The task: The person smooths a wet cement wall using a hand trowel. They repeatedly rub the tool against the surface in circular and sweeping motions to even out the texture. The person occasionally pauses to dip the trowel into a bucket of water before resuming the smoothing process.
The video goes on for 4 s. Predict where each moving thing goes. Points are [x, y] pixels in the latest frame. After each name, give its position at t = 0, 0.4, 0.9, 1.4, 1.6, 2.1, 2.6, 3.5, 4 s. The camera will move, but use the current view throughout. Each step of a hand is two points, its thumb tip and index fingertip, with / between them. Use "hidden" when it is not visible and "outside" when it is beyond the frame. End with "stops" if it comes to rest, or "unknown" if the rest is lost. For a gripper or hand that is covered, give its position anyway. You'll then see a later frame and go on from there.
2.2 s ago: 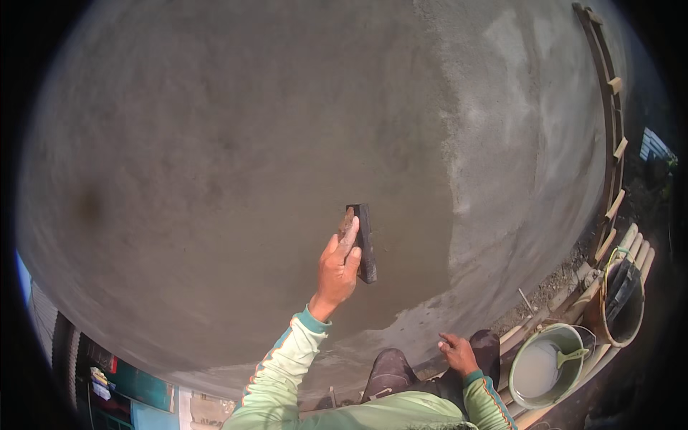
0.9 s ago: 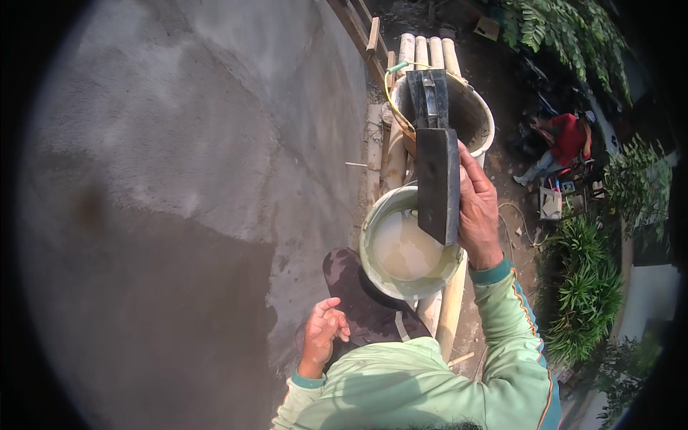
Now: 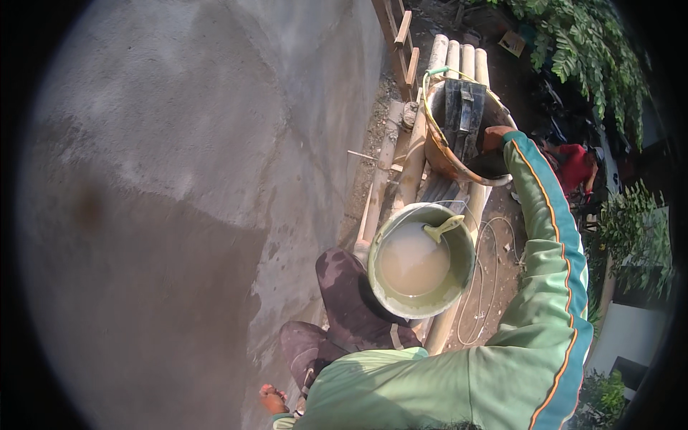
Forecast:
black hand trowel with wooden handle: [489, 163] [510, 143] [40, 292] hidden hidden hidden hidden hidden hidden
left hand: [269, 386]/[267, 384] [256, 375]/[236, 376] unknown
right hand: [490, 148]/[491, 148] [507, 120]/[502, 125] unknown

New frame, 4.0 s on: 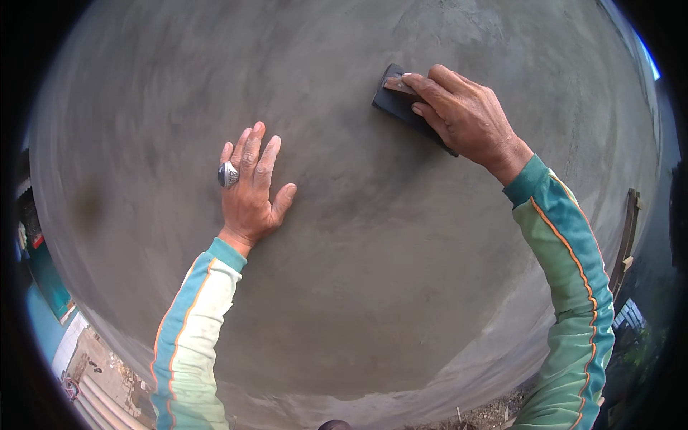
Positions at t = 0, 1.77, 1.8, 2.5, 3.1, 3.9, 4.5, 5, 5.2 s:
black hand trowel with wooden handle: [417, 109] [443, 84] [458, 72] [520, 40] [511, 51] [494, 64] [501, 26] [550, 64] [545, 54]
left hand: [292, 182]/[277, 138] [280, 186]/[264, 142] [280, 186]/[263, 142] [295, 184]/[280, 139] [296, 184]/[281, 139] [286, 185]/[270, 143] [299, 184]/[285, 140] [297, 185]/[282, 143] [286, 187]/[269, 143]
right hand: [420, 97]/[407, 74] [458, 56]/[445, 36] [460, 52]/[448, 31] [509, 13]/[505, 7] [515, 28]/[507, 12] [499, 42]/[490, 26] [494, 6]/outside [556, 45]/[554, 32] [545, 33]/[541, 19]

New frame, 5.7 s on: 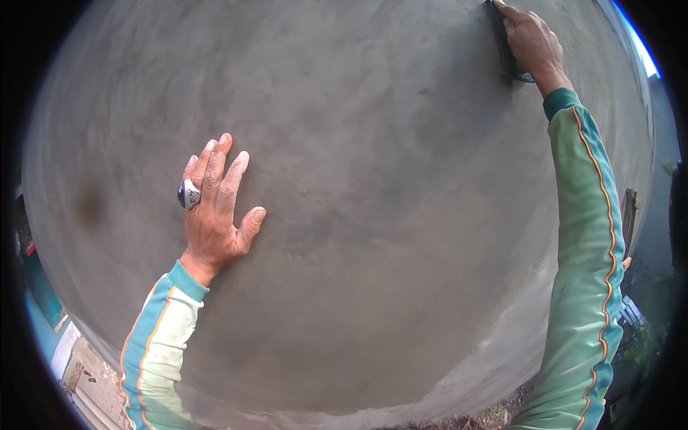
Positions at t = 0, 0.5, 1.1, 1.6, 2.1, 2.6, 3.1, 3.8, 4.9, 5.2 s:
black hand trowel with wooden handle: [507, 42] [507, 50] [504, 45] [480, 62] [411, 147] [365, 188] [392, 5] outside [497, 49] [428, 12]
left hand: [262, 206]/[243, 156] [263, 204]/[245, 154] [264, 203]/[247, 156] [253, 205]/[232, 156] [285, 222]/[252, 165] [372, 214]/[359, 171] [401, 6]/outside outside [499, 56]/[493, 40] [432, 15]/outside
right hand: [505, 28]/[494, 9] [516, 30]/[505, 11] [510, 21]/[499, 3] [486, 38]/[477, 18] [420, 132]/[417, 100] [421, 303]/[442, 258] outside outside outside outside

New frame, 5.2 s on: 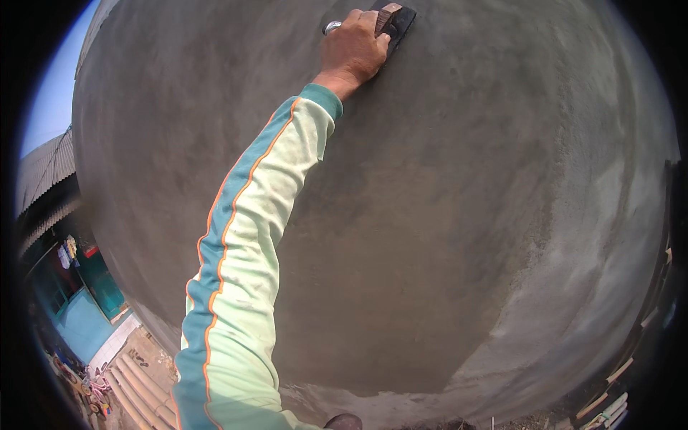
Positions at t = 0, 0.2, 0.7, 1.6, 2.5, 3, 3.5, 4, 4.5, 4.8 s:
black hand trowel with wooden handle: [383, 37] [321, 26] [320, 14] [321, 22] [314, 11] [274, 4] [272, 18] [246, 10] [278, 22] [273, 29]
left hand: [386, 39]/[372, 23] [316, 18]/[300, 8] outside [320, 18]/[300, 9] [313, 6]/outside [272, 3]/[252, 1] [266, 7]/outside [242, 2]/outside [272, 12]/[258, 6] [271, 25]/[255, 16]

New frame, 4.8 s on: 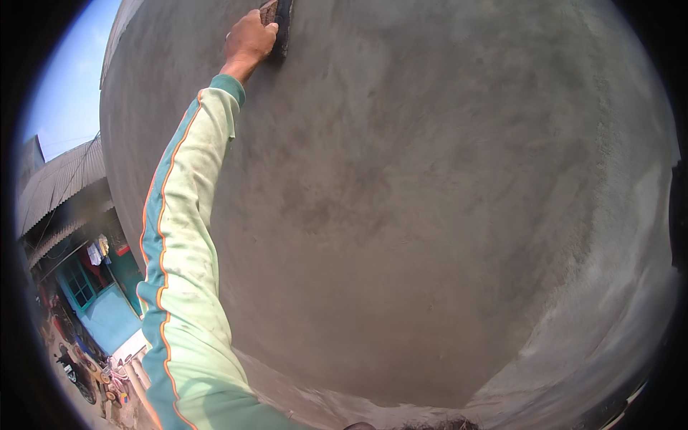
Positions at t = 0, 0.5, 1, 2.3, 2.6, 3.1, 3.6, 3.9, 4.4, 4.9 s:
black hand trowel with wooden handle: [277, 26] [281, 18] [273, 34] outside [297, 37] [440, 29] [476, 202] [478, 203] [505, 46] [485, 46]
left hand: [274, 22]/[258, 16] [276, 19]/[261, 15] [272, 28]/[256, 23] outside [298, 31]/[278, 24] [447, 34]/[432, 16] [460, 228]/[470, 189] [443, 262]/[438, 193] [304, 422]/[301, 397] outside/[287, 426]
right hand: outside outside outside outside outside outside [472, 286]/[496, 255] [471, 204]/[509, 174] [500, 21]/[493, 0] [479, 21]/[468, 6]

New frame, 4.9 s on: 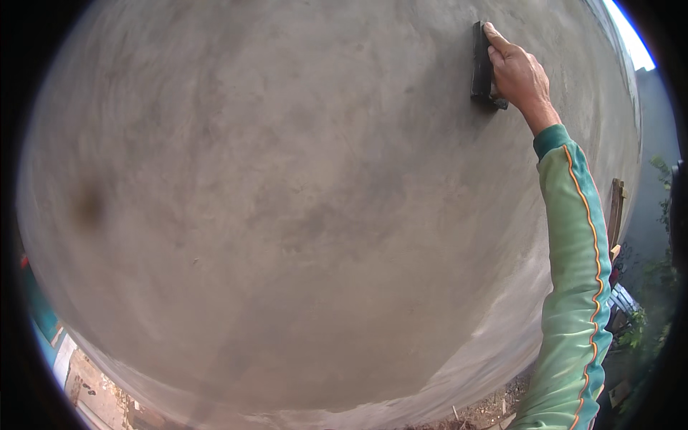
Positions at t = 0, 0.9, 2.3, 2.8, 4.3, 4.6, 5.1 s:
black hand trowel with wooden handle: [487, 66] [474, 43] [440, 21] [503, 26] [523, 90] [449, 43] [405, 270]
right hand: [495, 45]/[486, 28] [477, 26]/[469, 10] [445, 2]/outside [504, 5]/outside [531, 72]/[523, 53] [451, 23]/[438, 2] [415, 270]/[381, 259]

